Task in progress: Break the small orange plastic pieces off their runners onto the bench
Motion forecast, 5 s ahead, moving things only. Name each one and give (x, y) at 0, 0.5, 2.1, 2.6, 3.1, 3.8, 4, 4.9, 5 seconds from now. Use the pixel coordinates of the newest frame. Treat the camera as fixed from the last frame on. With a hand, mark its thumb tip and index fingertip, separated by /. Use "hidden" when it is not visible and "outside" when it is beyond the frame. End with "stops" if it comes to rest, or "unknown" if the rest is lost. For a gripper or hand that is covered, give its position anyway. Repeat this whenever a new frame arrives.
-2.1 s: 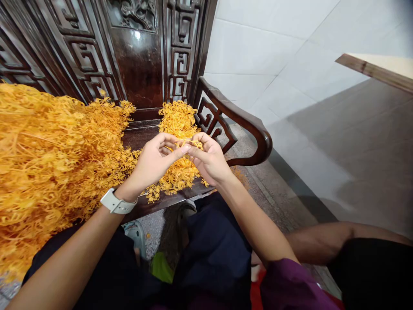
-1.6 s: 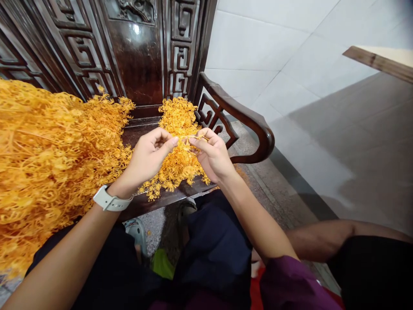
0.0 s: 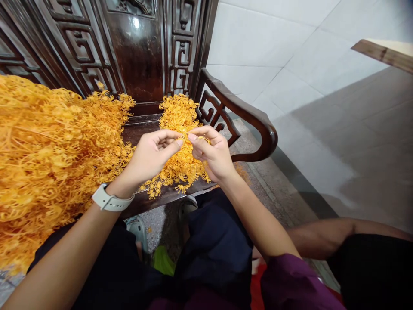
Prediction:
orange plastic branching runner: (185, 137) (183, 142) (183, 153) (177, 148) (172, 144) (170, 141) (167, 140) (159, 189) (151, 187)
left hand: (187, 144)/(185, 140) (181, 146)/(178, 150) (176, 155)/(174, 159) unknown
right hand: (188, 135)/(192, 137) (185, 138)/(189, 140) (185, 161)/(180, 158) (181, 143)/(184, 147) (185, 138)/(189, 144) (178, 147)/(183, 144) (178, 144)/(183, 144) (195, 163)/(198, 164) (190, 155)/(193, 155)

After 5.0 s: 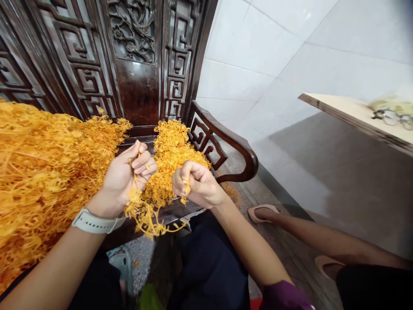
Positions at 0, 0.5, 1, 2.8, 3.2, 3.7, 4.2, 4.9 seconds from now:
orange plastic branching runner: (145, 211) (159, 171) (162, 173) hidden (143, 145) (147, 155) (153, 169) (164, 169)
left hand: (141, 141)/(139, 155) (144, 139)/(148, 145) (158, 146)/(161, 146) unknown
right hand: (184, 179)/(186, 178) (179, 161)/(178, 161) (174, 166)/(170, 164) (197, 153)/(199, 156) (188, 154)/(187, 156) (174, 168)/(174, 170) (165, 178)/(168, 179) (177, 164)/(180, 168)

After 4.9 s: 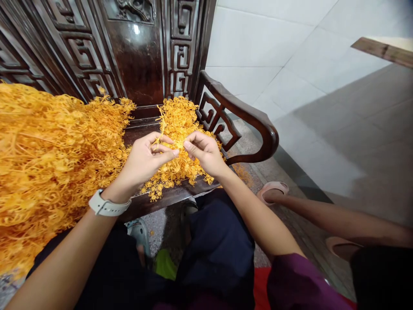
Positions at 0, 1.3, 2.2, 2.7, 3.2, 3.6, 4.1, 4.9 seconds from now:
orange plastic branching runner: (169, 149) (163, 145) (123, 162) (122, 156) (152, 144) (140, 170) (129, 153) (143, 153)
left hand: (182, 152)/(173, 145) (178, 166)/(164, 157) (131, 152)/(125, 151) (132, 141)/(132, 147) (160, 153)/(161, 148) (151, 172)/(158, 172) (149, 153)/(152, 144) (157, 157)/(157, 152)
right hand: (183, 142)/(187, 148) (205, 126)/(205, 132) (162, 143)/(162, 139) (149, 142)/(161, 144) (167, 129)/(178, 137) (206, 123)/(211, 132) (187, 139)/(182, 139) (175, 147)/(179, 152)

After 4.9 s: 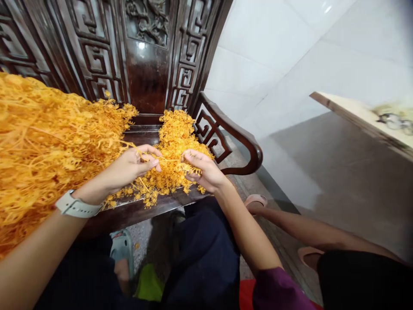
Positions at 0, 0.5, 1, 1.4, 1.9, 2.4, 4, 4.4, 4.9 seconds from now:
orange plastic branching runner: (152, 158) (172, 163) (175, 173) (161, 182) (170, 181) (173, 177) (164, 177) (154, 167) (143, 157)
left hand: (165, 163)/(162, 158) (189, 170)/(180, 178) (179, 176)/(162, 186) (175, 183)/(170, 196) (177, 182)/(170, 196) (181, 176)/(168, 193) (166, 175)/(143, 189) unknown
right hand: (184, 155)/(185, 160) (196, 153)/(194, 158) (200, 151)/(201, 158) (203, 149)/(202, 147) (190, 168)/(194, 174) (196, 151)/(202, 160) (199, 171)/(198, 175) (234, 137)/(236, 142) (203, 150)/(205, 140)

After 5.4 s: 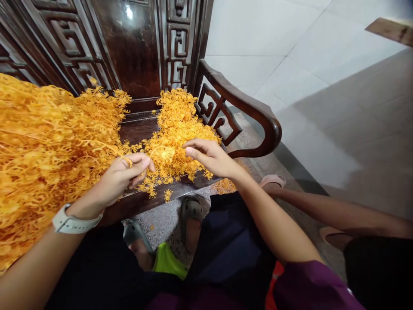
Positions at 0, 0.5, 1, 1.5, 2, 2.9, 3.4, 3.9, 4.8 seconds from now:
orange plastic branching runner: (142, 161) (152, 170) (148, 184) (136, 168) (148, 170) (133, 156) (145, 112) (185, 121) (247, 105)
left hand: (152, 160)/(151, 174) (163, 169)/(152, 187) (162, 179)/(145, 195) (150, 163)/(149, 179) (160, 166)/(161, 175) (143, 153)/(148, 158) (127, 83)/(139, 78) (147, 103)/(146, 92) (146, 127)/(146, 122)
right hand: (185, 151)/(183, 151) (182, 152)/(186, 163) (223, 110)/(224, 126) (197, 143)/(202, 139) (182, 152)/(181, 158) (217, 116)/(218, 126) (199, 111)/(191, 125) (214, 108)/(211, 114) (290, 93)/(268, 95)

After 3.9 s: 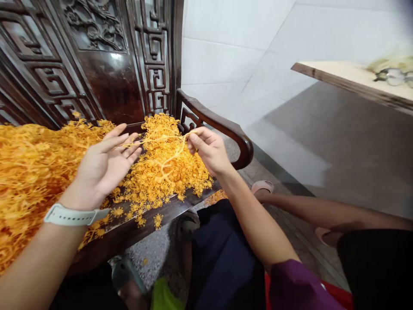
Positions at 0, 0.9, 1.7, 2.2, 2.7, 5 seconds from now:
orange plastic branching runner: (165, 148) (218, 128) hidden hidden hidden hidden
bushy orange plastic sprig: (161, 127) (161, 127) (161, 127) (161, 127) (161, 127) (161, 86)
left hand: (128, 135)/(127, 126) (128, 157)/(128, 152) (128, 223)/(129, 218) (144, 143)/(139, 139) (144, 142)/(144, 138) (146, 73)/(153, 82)
right hand: (188, 136)/(187, 139) (247, 119)/(233, 120) unknown

